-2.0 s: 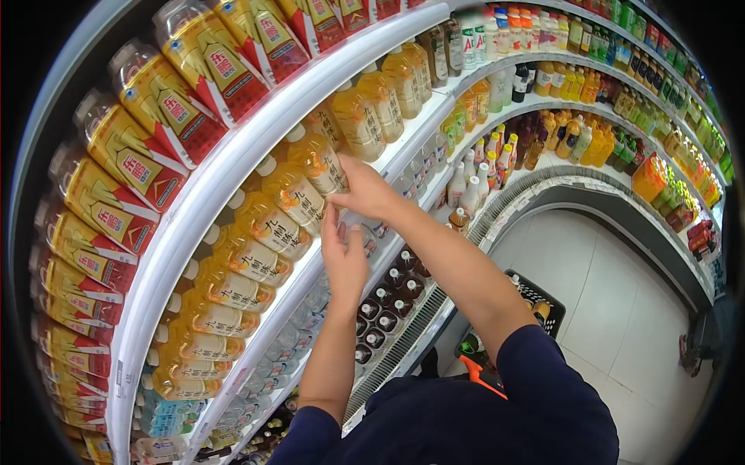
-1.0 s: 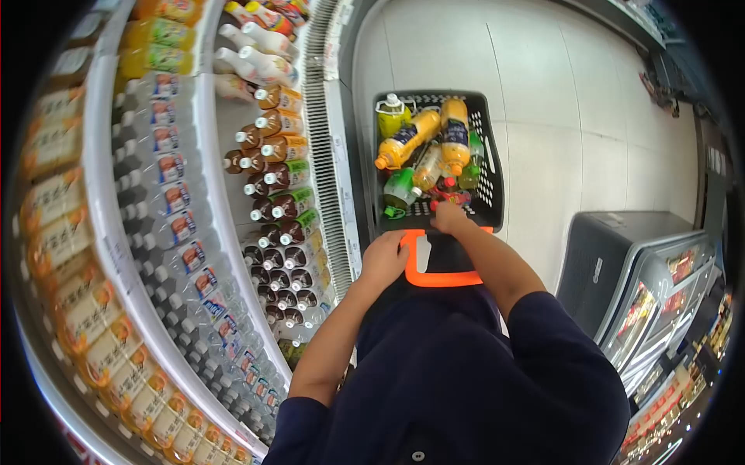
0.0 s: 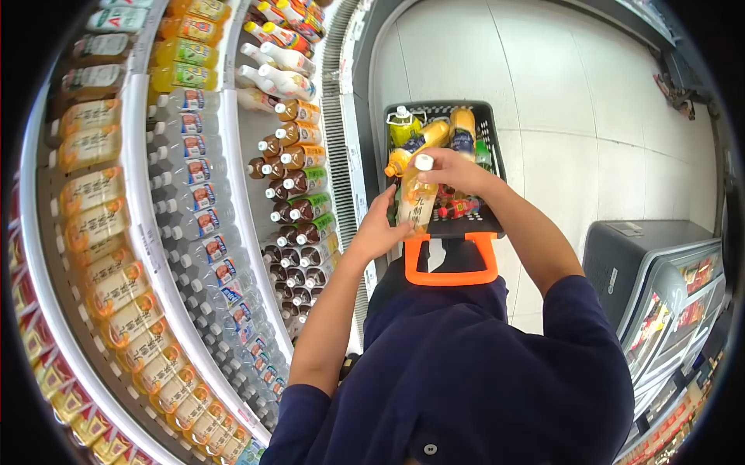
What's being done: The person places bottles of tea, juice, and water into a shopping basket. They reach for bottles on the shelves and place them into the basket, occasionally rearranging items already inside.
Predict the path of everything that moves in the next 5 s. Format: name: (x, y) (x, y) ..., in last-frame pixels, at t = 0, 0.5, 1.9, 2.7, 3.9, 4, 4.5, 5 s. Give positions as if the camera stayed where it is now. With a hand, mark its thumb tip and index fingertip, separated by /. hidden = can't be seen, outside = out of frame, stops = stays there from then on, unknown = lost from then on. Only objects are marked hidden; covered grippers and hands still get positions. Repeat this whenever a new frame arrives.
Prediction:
pale yellow tea bottle with white cap: (418, 195) (170, 287) (87, 301) (88, 246) (82, 256) (80, 261) stops
left hand: (408, 222)/(391, 189) (243, 247)/(225, 232) (89, 278)/(73, 277) (67, 230)/(63, 225) (60, 235)/(54, 229) (68, 237)/(62, 230) (413, 279)/(413, 257) (437, 281)/(436, 272)
right hand: (419, 178)/(411, 170) (247, 278)/(226, 217) (129, 265)/(109, 245) (173, 243)/(157, 230) (108, 204)/(92, 176) (113, 198)/(96, 173) (440, 247)/(441, 233) (472, 282)/(477, 273)

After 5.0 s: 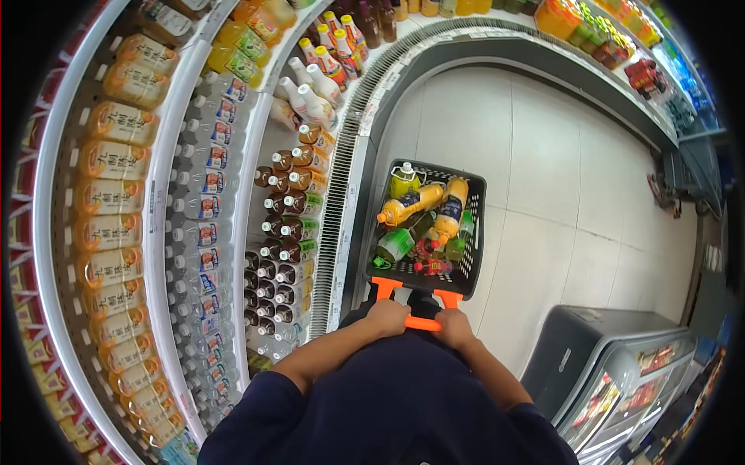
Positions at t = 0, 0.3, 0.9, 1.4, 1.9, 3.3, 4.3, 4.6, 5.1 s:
black shopping basket with orange handle: (427, 230) (426, 231) (430, 221) (436, 198) (432, 185) (447, 134) (468, 95) (476, 90) (489, 79)
left hand: (402, 324)/(402, 316) (401, 320)/(403, 310) (410, 297)/(412, 289) (415, 275)/(414, 268) (412, 260)/(411, 255) (425, 192)/(423, 188) (442, 140)/(441, 136) (446, 128)/(447, 128) (454, 113)/(454, 111)
right hand: (432, 331)/(438, 324) (433, 325)/(441, 321) (440, 302)/(448, 299) (446, 277)/(452, 275) (445, 266)/(452, 263) (455, 208)/(462, 206) (474, 157)/(480, 158) (478, 148)/(483, 149) (484, 131)/(489, 131)

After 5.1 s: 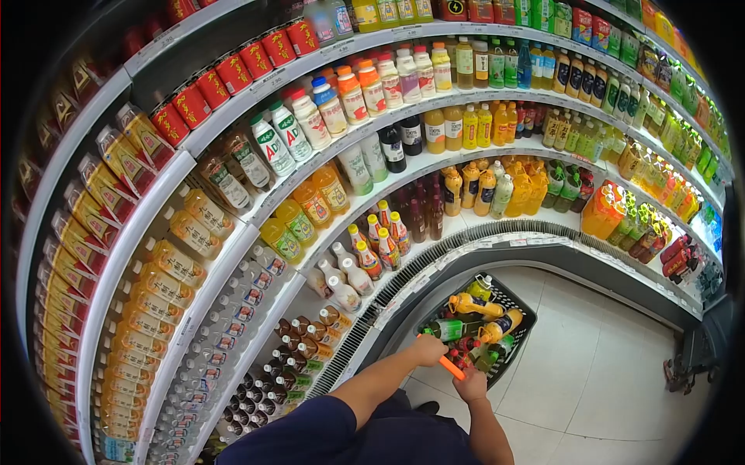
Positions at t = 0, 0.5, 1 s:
black shopping basket with orange handle: (482, 329) (495, 314) (503, 287)
left hand: (434, 358)/(436, 355) (453, 340)/(453, 337) (468, 324)/(467, 319)
right hand: (456, 378)/(462, 377) (471, 360)/(477, 360) (486, 344)/(491, 344)

